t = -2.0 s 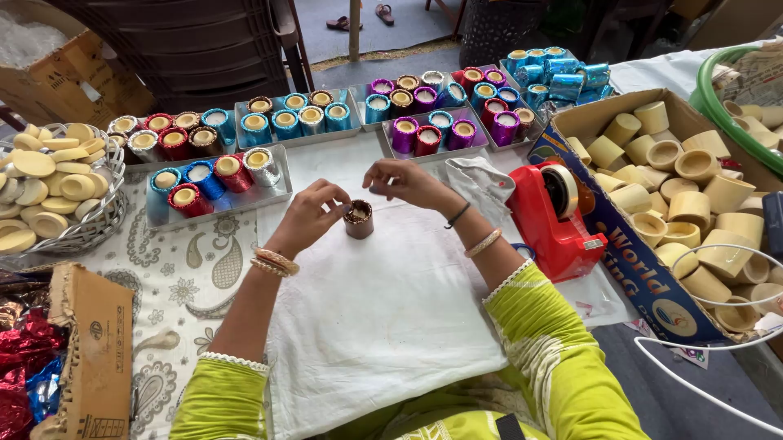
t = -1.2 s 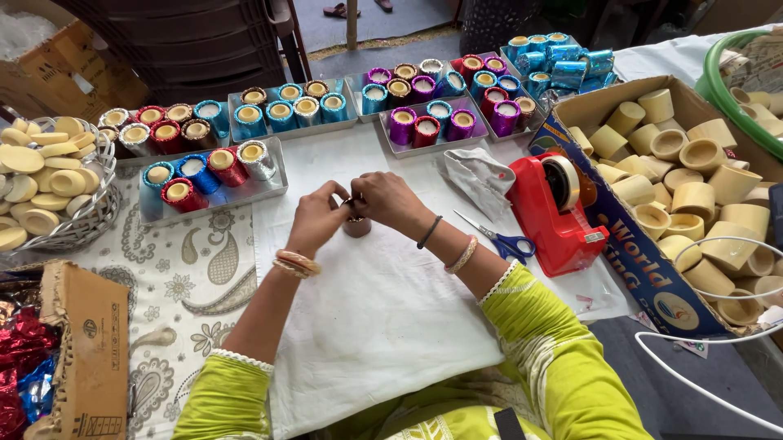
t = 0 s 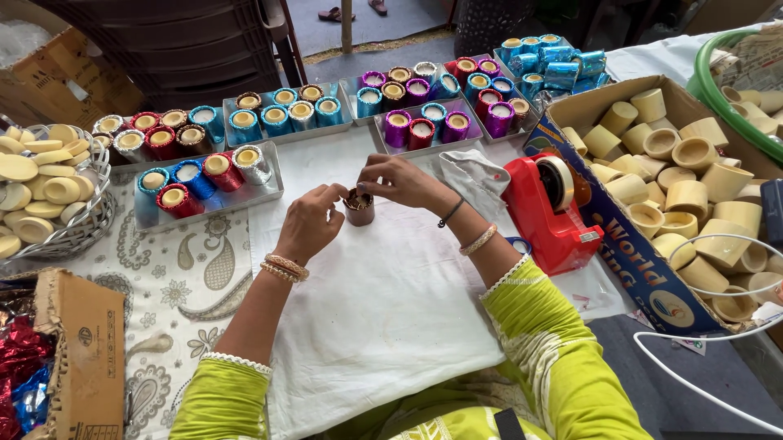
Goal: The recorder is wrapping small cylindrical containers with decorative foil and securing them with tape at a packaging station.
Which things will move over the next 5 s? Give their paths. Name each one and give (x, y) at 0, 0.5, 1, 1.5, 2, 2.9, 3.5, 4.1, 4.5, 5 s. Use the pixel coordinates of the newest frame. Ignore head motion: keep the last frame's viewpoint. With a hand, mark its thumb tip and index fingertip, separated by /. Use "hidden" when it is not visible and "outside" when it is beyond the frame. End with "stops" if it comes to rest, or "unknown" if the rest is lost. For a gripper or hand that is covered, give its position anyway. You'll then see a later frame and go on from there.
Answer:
left hand: (335, 208)/(344, 195) (335, 199)/(336, 197) (340, 202)/(343, 197) (342, 204)/(342, 190) (338, 202)/(337, 186) (332, 208)/(338, 189) (349, 223)/(357, 197) (355, 213)/(359, 191) (354, 215)/(348, 185) (343, 208)/(353, 201)
right hand: (358, 189)/(360, 188) (357, 200)/(353, 202) (358, 199)/(354, 202) (358, 200)/(357, 202) (364, 189)/(357, 196) (355, 195)/(346, 200) (367, 187)/(362, 184) (362, 201)/(362, 188) (365, 211)/(364, 202) (365, 212)/(361, 203)

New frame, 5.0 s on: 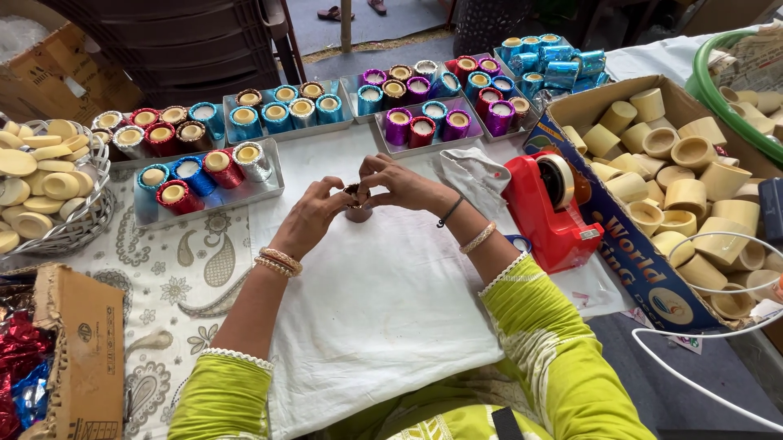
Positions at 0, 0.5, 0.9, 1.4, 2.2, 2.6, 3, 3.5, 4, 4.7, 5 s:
left hand: (343, 208)/(353, 201) (346, 207)/(351, 200) (346, 209)/(347, 202) (343, 205)/(340, 190) (341, 196)/(341, 188) (354, 219)/(352, 208) (353, 219)/(351, 207) (352, 215)/(353, 204) stops
right hand: (364, 211)/(361, 202) (361, 212)/(355, 201) (364, 211)/(360, 200) (365, 169)/(364, 170) (354, 191)/(354, 182) (367, 213)/(359, 204) (368, 215)/(364, 207) (367, 214)/(359, 203) (366, 213)/(362, 204) (364, 203)/(357, 190) (367, 191)/(371, 177)

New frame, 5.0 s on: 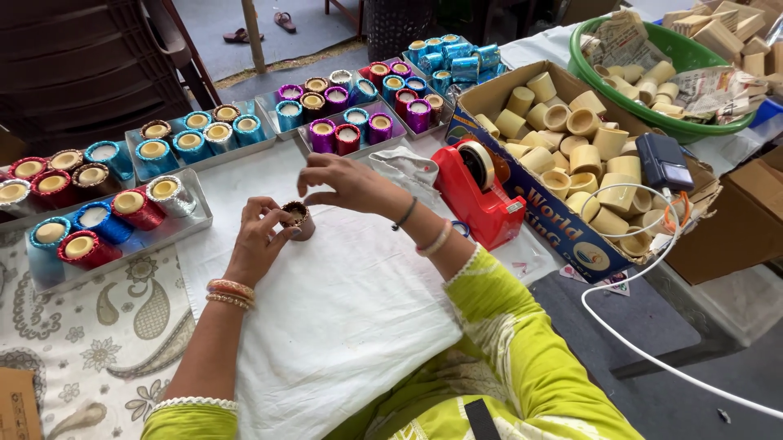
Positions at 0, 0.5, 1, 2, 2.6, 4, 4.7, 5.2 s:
piece of clear tape: hidden hidden hidden (502, 184) (510, 206) (464, 240) (292, 208) (292, 207)
right hand: (303, 205)/(305, 192) (490, 196)/(501, 182) (499, 193)/(507, 193) (509, 190)/(515, 191) (516, 207)/(515, 206) (468, 240)/(470, 236) (294, 208)/(298, 203) (294, 209)/(299, 204)

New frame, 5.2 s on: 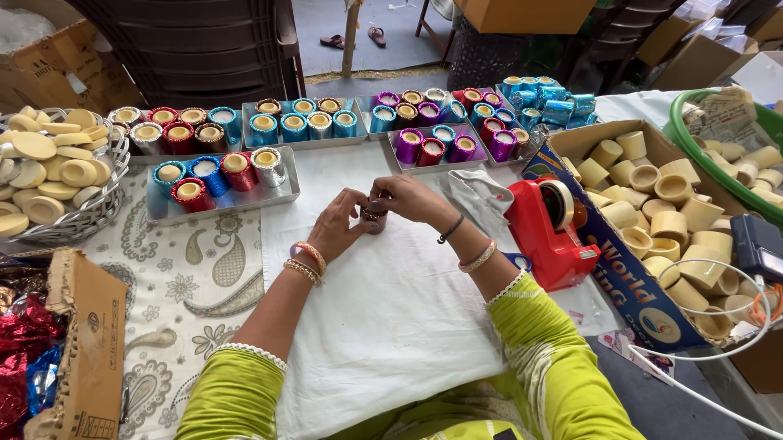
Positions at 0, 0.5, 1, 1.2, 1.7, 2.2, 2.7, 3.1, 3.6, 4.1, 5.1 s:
left hand: (373, 226)/(365, 204) (363, 208)/(370, 199) (364, 210)/(363, 205) (364, 206)/(361, 202) (360, 211)/(364, 206) (366, 224)/(365, 212) (364, 225)/(363, 217) (365, 225)/(369, 213) (366, 232)/(369, 219) stops
right hand: (372, 204)/(376, 201) (373, 203)/(372, 204) (387, 185)/(387, 183) (373, 216)/(374, 197) (372, 213)/(372, 207) (372, 215)/(372, 212) (374, 217)/(370, 219) (371, 203)/(377, 200) (372, 204)/(376, 201) (372, 214)/(377, 212) (378, 219)/(377, 216)

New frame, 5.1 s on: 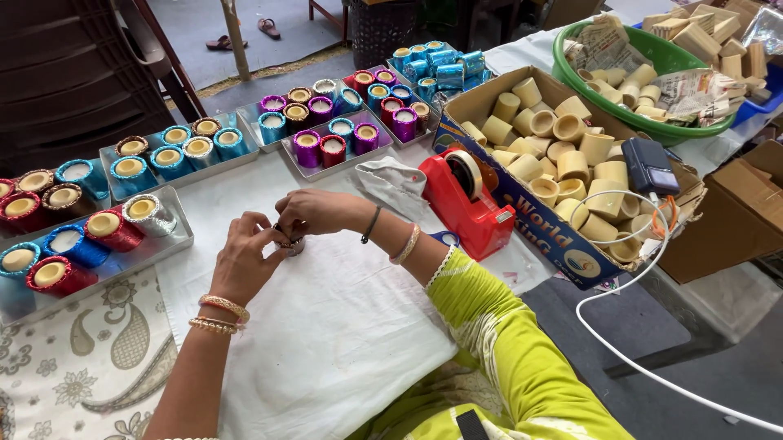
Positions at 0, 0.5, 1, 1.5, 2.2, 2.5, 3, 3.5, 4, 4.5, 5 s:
brown foil-wrapped cylinder: (290, 242) (287, 242) (288, 242) (289, 242) (289, 241) (291, 243) (293, 240) (290, 239) (279, 241) (271, 229) (272, 236)
left hand: (286, 255)/(281, 244) (286, 252)/(274, 237) (285, 246)/(279, 238) (285, 247)/(282, 238) (279, 253)/(282, 237) (278, 252)/(279, 240) (283, 254)/(277, 238) (286, 252)/(277, 238) (298, 248)/(262, 213) (291, 240)/(250, 205) (290, 246)/(249, 208)
right hand: (294, 237)/(292, 235) (293, 247)/(295, 246) (295, 246)/(291, 238) (302, 244)/(296, 239) (299, 245)/(293, 243) (298, 247)/(293, 245) (290, 243)/(284, 235) (279, 226)/(278, 222) (269, 231)/(274, 227) (271, 198)/(261, 217) (278, 196)/(271, 221)

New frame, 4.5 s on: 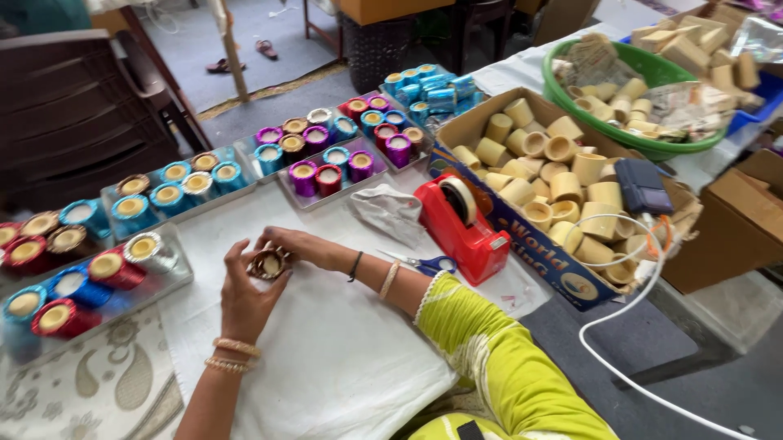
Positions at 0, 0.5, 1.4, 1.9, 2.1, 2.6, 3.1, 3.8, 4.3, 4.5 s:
brown foil-wrapped cylinder: (269, 264) (271, 270) (258, 273) (255, 272) (253, 270) (251, 278) stops
left hand: (289, 273)/(248, 241) (289, 279)/(246, 245) (232, 271)/(225, 259) (232, 266)/(216, 254) (243, 265)/(218, 248) (108, 255)/(102, 254) outside outside outside outside
right hand: (269, 232)/(259, 250) (276, 229)/(270, 253) (263, 254)/(255, 254) (262, 248)/(260, 253) (261, 248)/(260, 251) (267, 240)/(264, 246) (264, 250)/(264, 251) (266, 256)/(266, 256) stops

